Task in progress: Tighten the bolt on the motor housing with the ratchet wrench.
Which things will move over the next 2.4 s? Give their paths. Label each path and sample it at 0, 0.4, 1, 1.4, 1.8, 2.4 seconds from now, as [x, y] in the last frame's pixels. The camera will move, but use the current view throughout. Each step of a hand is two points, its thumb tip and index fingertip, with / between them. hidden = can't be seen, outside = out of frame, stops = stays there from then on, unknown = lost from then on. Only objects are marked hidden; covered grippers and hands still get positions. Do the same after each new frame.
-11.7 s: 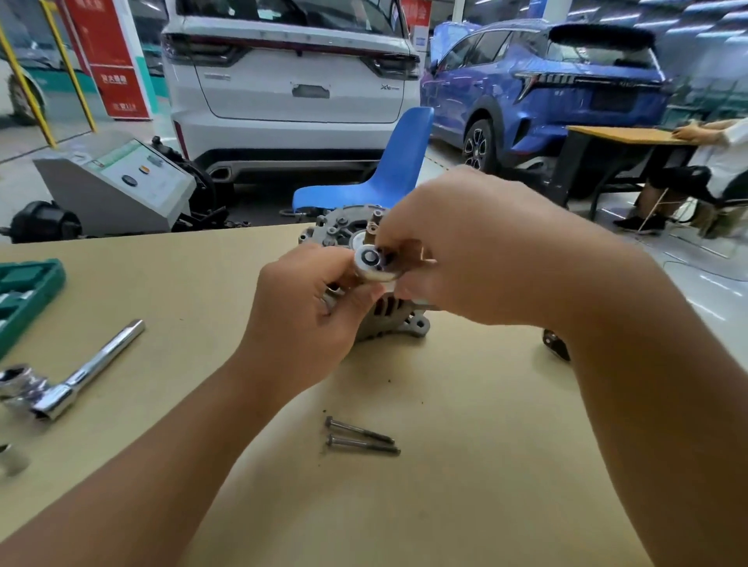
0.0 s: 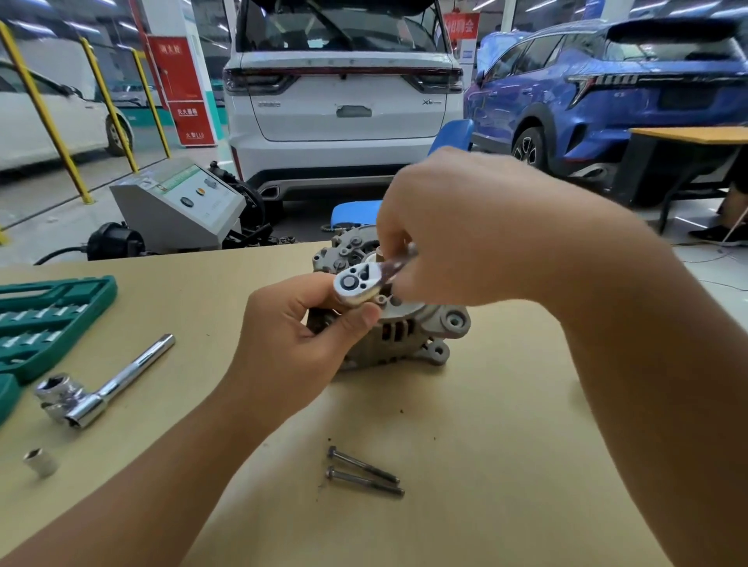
ratchet wrench with dark handle: [374, 276] [368, 277] [388, 302] [380, 289] [375, 290] [392, 312]
right hand: [407, 270]/[399, 260] [404, 257]/[400, 255] [409, 275]/[404, 262] [402, 281]/[403, 282] [401, 289]/[398, 292] [370, 331]/[401, 314]

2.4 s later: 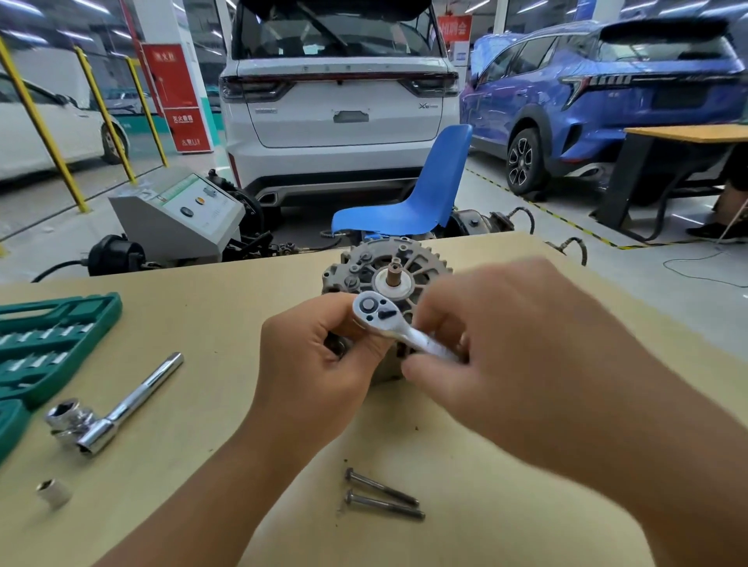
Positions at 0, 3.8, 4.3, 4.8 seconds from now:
ratchet wrench with dark handle: [411, 334] [389, 305] [386, 291] [385, 307]
right hand: [392, 358]/[422, 338] [417, 307]/[415, 308] [401, 276]/[396, 281] [382, 321]/[399, 311]

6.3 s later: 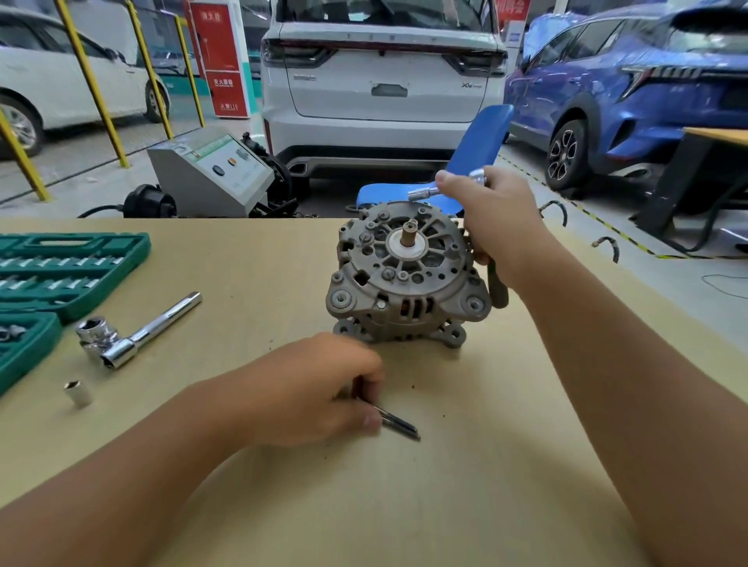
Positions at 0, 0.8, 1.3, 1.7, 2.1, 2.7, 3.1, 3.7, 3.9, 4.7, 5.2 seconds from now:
ratchet wrench with dark handle: [473, 180] [466, 195] [468, 183] [458, 185] [457, 185] [458, 189] [458, 189] [457, 190] [457, 190] [456, 188] [467, 188]
grey alternator motor housing: [406, 275] [406, 275] [384, 277] [400, 281] [413, 286] [417, 288] [418, 286] [419, 284] [419, 285] [403, 276] [396, 273]
long steel bolt: [388, 416] [389, 358] [287, 233] [372, 284] [392, 282] [400, 273] [403, 271] [415, 283] [416, 285] hidden hidden
left hand: [380, 419]/[372, 401] [382, 361]/[377, 370] [278, 248]/[289, 266] [376, 288]/[381, 285] [390, 282]/[404, 260] [394, 275]/[399, 247] [403, 267]/[394, 241] [405, 263]/[400, 258] [410, 274]/[406, 273] [388, 310]/[379, 277] [373, 306]/[371, 263]
right hand: [439, 170]/[456, 198] [404, 215]/[455, 214] [410, 210]/[468, 203] [406, 212]/[469, 207] [407, 213]/[453, 211] [407, 211]/[457, 213] [408, 212]/[453, 217] [407, 210]/[456, 214] [409, 210]/[458, 215] [401, 216]/[461, 207] [407, 215]/[436, 201]

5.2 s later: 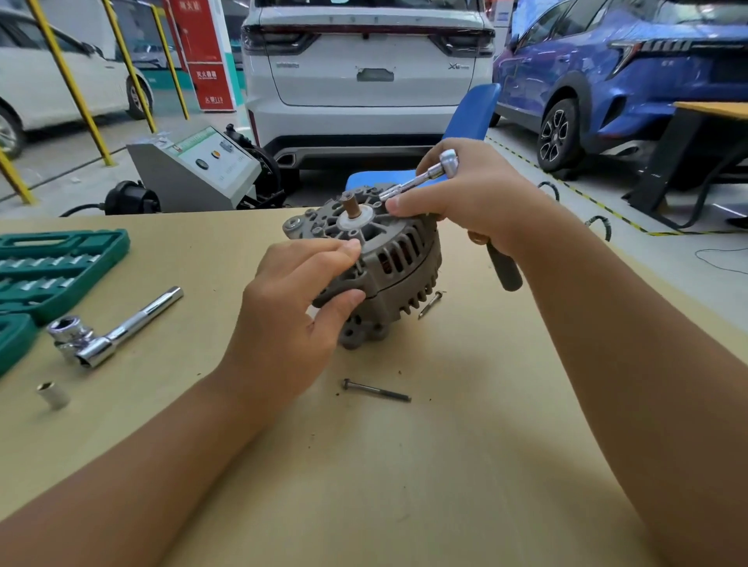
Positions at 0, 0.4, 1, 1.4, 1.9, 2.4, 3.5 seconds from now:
ratchet wrench with dark handle: [446, 166] [496, 195] [525, 185] [519, 193] [518, 173] [432, 224] [403, 211]
grey alternator motor housing: [376, 257] [405, 251] [418, 253] [416, 249] [415, 251] [419, 254] [423, 275]
left hand: [354, 292]/[349, 248] [391, 307]/[398, 272] [402, 286]/[408, 278] [409, 292]/[410, 280] [404, 290]/[407, 279] [415, 294]/[396, 284] [424, 253]/[403, 253]
right hand: [385, 197]/[416, 181] [457, 249]/[461, 230] [459, 166]/[479, 172] [445, 193]/[456, 182] [441, 160]/[450, 150] [421, 214]/[435, 191] [385, 231]/[418, 201]

